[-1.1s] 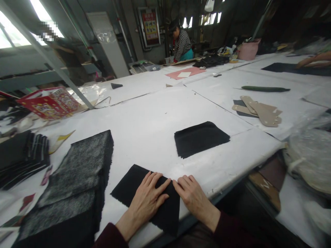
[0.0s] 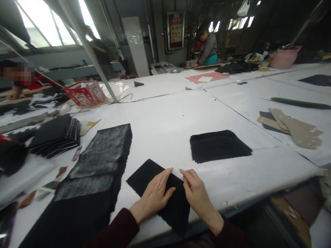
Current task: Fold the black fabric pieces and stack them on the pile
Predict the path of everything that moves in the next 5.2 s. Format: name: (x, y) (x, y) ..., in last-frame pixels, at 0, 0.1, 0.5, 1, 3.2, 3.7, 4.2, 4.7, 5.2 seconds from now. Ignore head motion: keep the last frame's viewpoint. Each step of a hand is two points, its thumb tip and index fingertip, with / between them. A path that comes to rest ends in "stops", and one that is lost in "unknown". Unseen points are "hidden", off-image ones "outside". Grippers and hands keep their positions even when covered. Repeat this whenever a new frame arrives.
black fabric piece: (163, 196) (162, 196) (163, 194) (169, 197) (219, 146) stops
black fabric piece: (70, 222) (70, 222) (70, 222) (70, 222) outside outside hidden (145, 213) (143, 206)
left hand: (173, 188)/(172, 169) (171, 185)/(173, 170) (170, 185)/(175, 175) (174, 179)/(173, 179) (90, 205)/(95, 204) unknown
right hand: (186, 179)/(178, 171) (180, 181)/(173, 173) (189, 192)/(183, 182) (190, 186)/(186, 175) (109, 205)/(100, 209) (109, 202)/(100, 204) (104, 197)/(103, 199) (156, 178)/(158, 177) (153, 174)/(150, 172)

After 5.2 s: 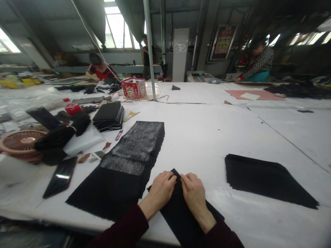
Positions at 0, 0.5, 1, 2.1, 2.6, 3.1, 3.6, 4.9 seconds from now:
black fabric piece: (184, 210) (181, 204) (180, 201) (181, 206) (183, 210) (186, 215) (186, 216) (190, 218)
left hand: (174, 183)/(177, 182) (173, 181)/(179, 173) (171, 180)/(178, 172) (172, 179)/(177, 172) (172, 179)/(180, 173) (171, 180)/(184, 175) (174, 184)/(186, 178) (185, 197)/(203, 195)
right hand: (184, 180)/(179, 176) (183, 182)/(177, 175) (182, 182)/(177, 176) (180, 178)/(176, 175) (186, 184)/(181, 178) (191, 190)/(185, 184) (198, 198)/(192, 191) (215, 217)/(208, 204)

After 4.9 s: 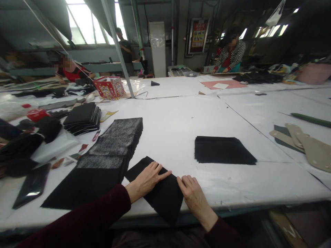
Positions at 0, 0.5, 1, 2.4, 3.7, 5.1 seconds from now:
black fabric piece: (158, 189) (159, 189) (159, 188) (177, 175) (221, 150) (221, 150)
black fabric piece: (83, 188) (83, 188) (83, 188) (83, 188) (80, 189) (122, 182)
left hand: (158, 176)/(173, 171) (162, 179)/(179, 175) (164, 181)/(182, 177) (176, 162)/(176, 160) (108, 175)/(111, 177) (133, 178)/(137, 177)
right hand: (182, 186)/(177, 178) (186, 187)/(180, 179) (200, 188)/(191, 180) (202, 187)/(195, 175) (166, 163)/(165, 162) (147, 157)/(143, 166)

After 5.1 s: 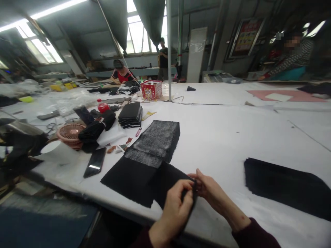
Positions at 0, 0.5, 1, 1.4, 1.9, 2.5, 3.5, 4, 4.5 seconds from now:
black fabric piece: (171, 189) (213, 213) (205, 205) (204, 202) (201, 203) (200, 205) (201, 210) stops
left hand: (188, 192)/(190, 192) (197, 183)/(202, 181) (195, 180)/(203, 173) (194, 179)/(202, 173) (194, 174)/(197, 167) (191, 175)/(199, 171) (194, 184)/(208, 180) (198, 189)/(214, 187) (205, 196)/(222, 197)
right hand: (195, 170)/(187, 177) (209, 182)/(207, 180) (206, 184)/(201, 175) (205, 185)/(199, 176) (204, 184)/(199, 177) (202, 180)/(197, 173) (219, 203)/(213, 194) (226, 212)/(219, 201) (234, 220)/(224, 207)

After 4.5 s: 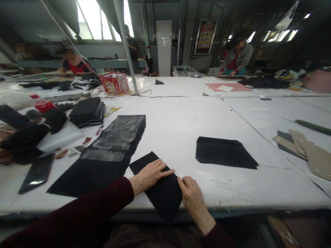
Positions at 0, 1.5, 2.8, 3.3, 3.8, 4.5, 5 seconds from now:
black fabric piece: (160, 185) (160, 185) (224, 152) stops
left hand: (162, 174)/(175, 171) (153, 167)/(164, 161) (208, 140)/(211, 137) (129, 158)/(128, 159) (109, 169)/(112, 171) unknown
right hand: (183, 185)/(177, 178) (178, 185)/(173, 175) (237, 143)/(236, 139) unknown

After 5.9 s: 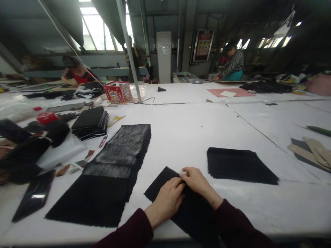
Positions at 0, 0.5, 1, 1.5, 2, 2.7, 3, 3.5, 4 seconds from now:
black fabric piece: (185, 204) (182, 203) (179, 195) (178, 192) (177, 191) (179, 197) (179, 199) (183, 203) (187, 207)
left hand: (182, 196)/(187, 188) (173, 187)/(178, 180) (172, 176)/(177, 170) (170, 175)/(176, 167) (171, 175)/(175, 168) (167, 173)/(174, 167) (165, 173)/(175, 166) (168, 175)/(178, 169) (171, 178)/(182, 171)
right hand: (182, 174)/(180, 173) (181, 174)/(179, 172) (180, 175)/(176, 170) (179, 177)/(176, 172) (180, 177)/(175, 172) (178, 173)/(174, 170) (180, 172)/(175, 169) (185, 178)/(179, 174) (190, 183)/(185, 179)

